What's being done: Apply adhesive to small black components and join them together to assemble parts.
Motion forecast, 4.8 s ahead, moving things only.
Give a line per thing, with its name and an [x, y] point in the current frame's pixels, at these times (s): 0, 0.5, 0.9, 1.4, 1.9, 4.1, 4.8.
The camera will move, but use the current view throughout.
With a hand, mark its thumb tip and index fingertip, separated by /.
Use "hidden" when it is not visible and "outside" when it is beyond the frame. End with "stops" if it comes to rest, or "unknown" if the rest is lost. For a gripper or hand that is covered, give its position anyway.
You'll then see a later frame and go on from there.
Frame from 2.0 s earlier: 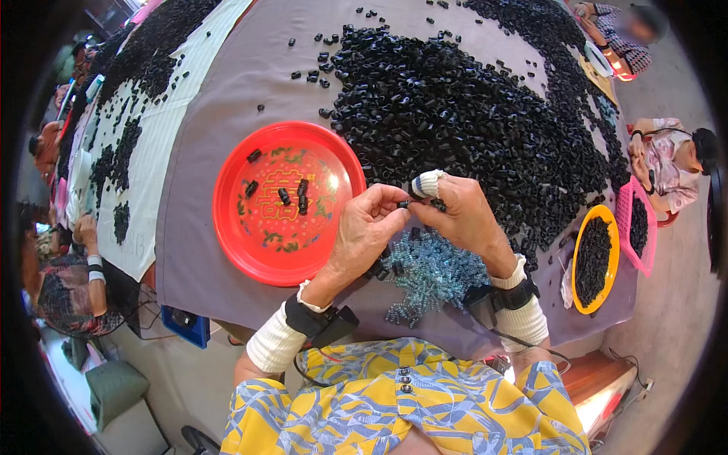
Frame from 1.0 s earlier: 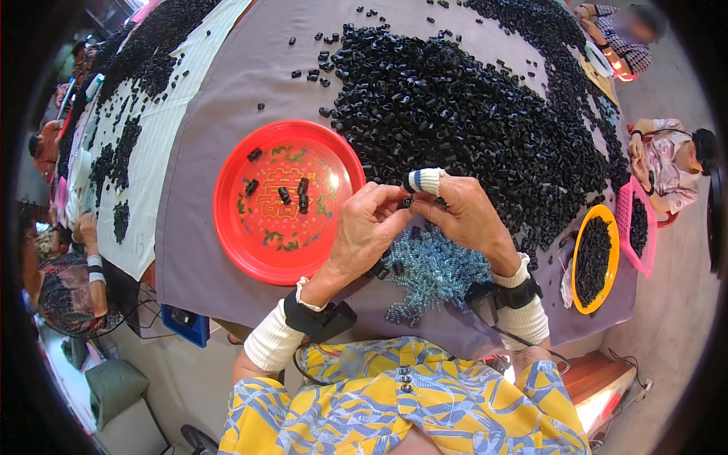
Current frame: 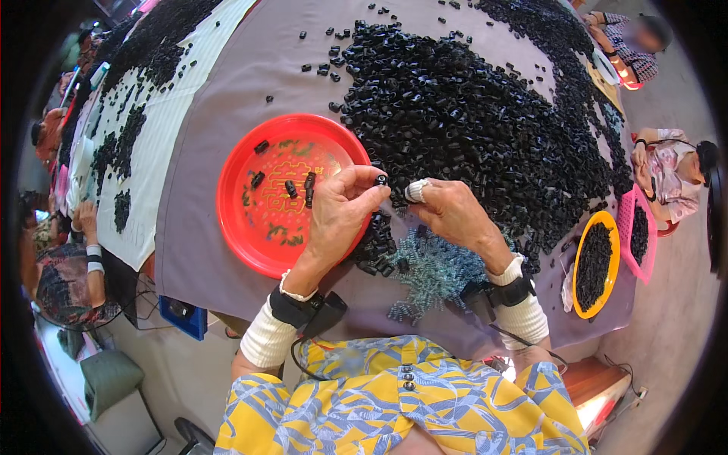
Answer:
small black plastic component: [382, 181] [378, 186] [383, 187] [390, 180] [405, 172] [416, 196] [413, 189]
left hand: [383, 190]/[383, 178] [379, 194]/[380, 183] [385, 196]/[384, 184] [395, 187]/[397, 178] [405, 181]/[407, 169] [405, 204]/[413, 188] [404, 197]/[412, 183]
right hand: [415, 205]/[418, 200] [412, 215]/[414, 209] [413, 208]/[413, 202] [420, 195]/[429, 187] [423, 188]/[430, 182] [434, 213]/[434, 203] [431, 202]/[432, 197]

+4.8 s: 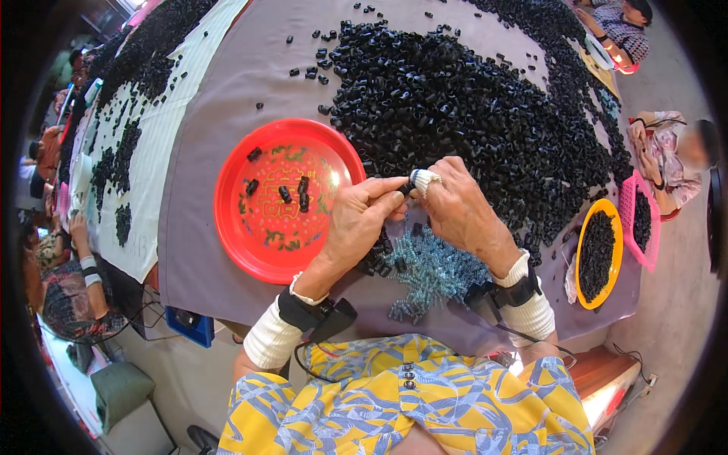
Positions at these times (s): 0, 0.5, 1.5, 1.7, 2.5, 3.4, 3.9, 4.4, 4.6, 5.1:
small black plastic component: [406, 188] [405, 191] [401, 187] [398, 191] [397, 196] [398, 192] [400, 194] [402, 198] [407, 200] [372, 203]
left hand: [397, 197]/[404, 181] [396, 196]/[405, 186] [395, 194]/[401, 183] [398, 200]/[400, 185] [389, 204]/[396, 188] [390, 187]/[404, 196] [393, 191]/[407, 202] stops
right hand: [425, 200]/[425, 195] [421, 197]/[425, 195] [416, 193]/[423, 190] [416, 196]/[422, 192] [414, 205]/[417, 202] [398, 206]/[416, 192] [399, 206]/[418, 193] [399, 211]/[417, 200] [402, 211]/[420, 202] [398, 217]/[420, 200]

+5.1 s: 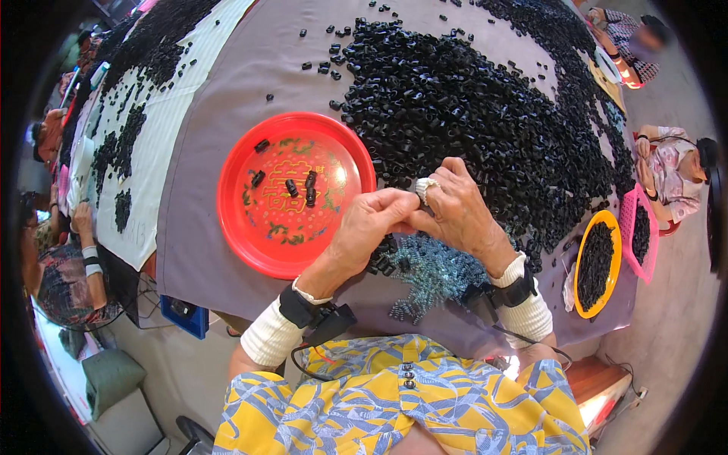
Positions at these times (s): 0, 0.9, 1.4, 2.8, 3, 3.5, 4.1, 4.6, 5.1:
small black plastic component: [384, 198] [326, 194] stops
small black plastic component: hidden hidden hidden hidden hidden hidden [405, 210] [369, 201] [392, 201]
left hand: [404, 194]/[418, 205] [389, 267]/[421, 266] unknown
right hand: [406, 217]/[429, 201] [414, 223]/[431, 219] [431, 229]/[447, 225] [434, 221]/[449, 218] [431, 212]/[444, 210] [408, 198]/[414, 193] [410, 218]/[423, 209] [417, 221]/[417, 215] [424, 207]/[437, 207]

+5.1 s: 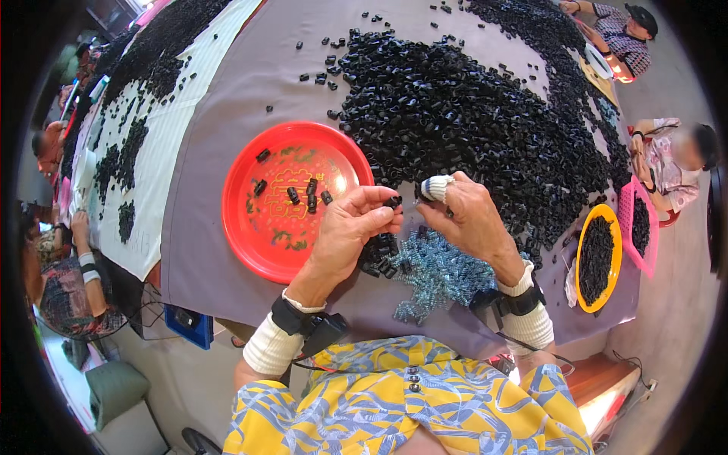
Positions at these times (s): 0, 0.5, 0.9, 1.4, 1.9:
small black plastic component: [392, 202] [412, 206] [413, 206] [403, 187] [402, 187]
left hand: [388, 207]/[394, 194] [410, 213]/[413, 199] [411, 212]/[414, 198] [399, 197]/[404, 180] [401, 191]/[408, 176]
right hand: [424, 207]/[437, 207] [427, 213]/[436, 209] [425, 208]/[432, 202] [416, 191]/[425, 183] [413, 183]/[413, 170]

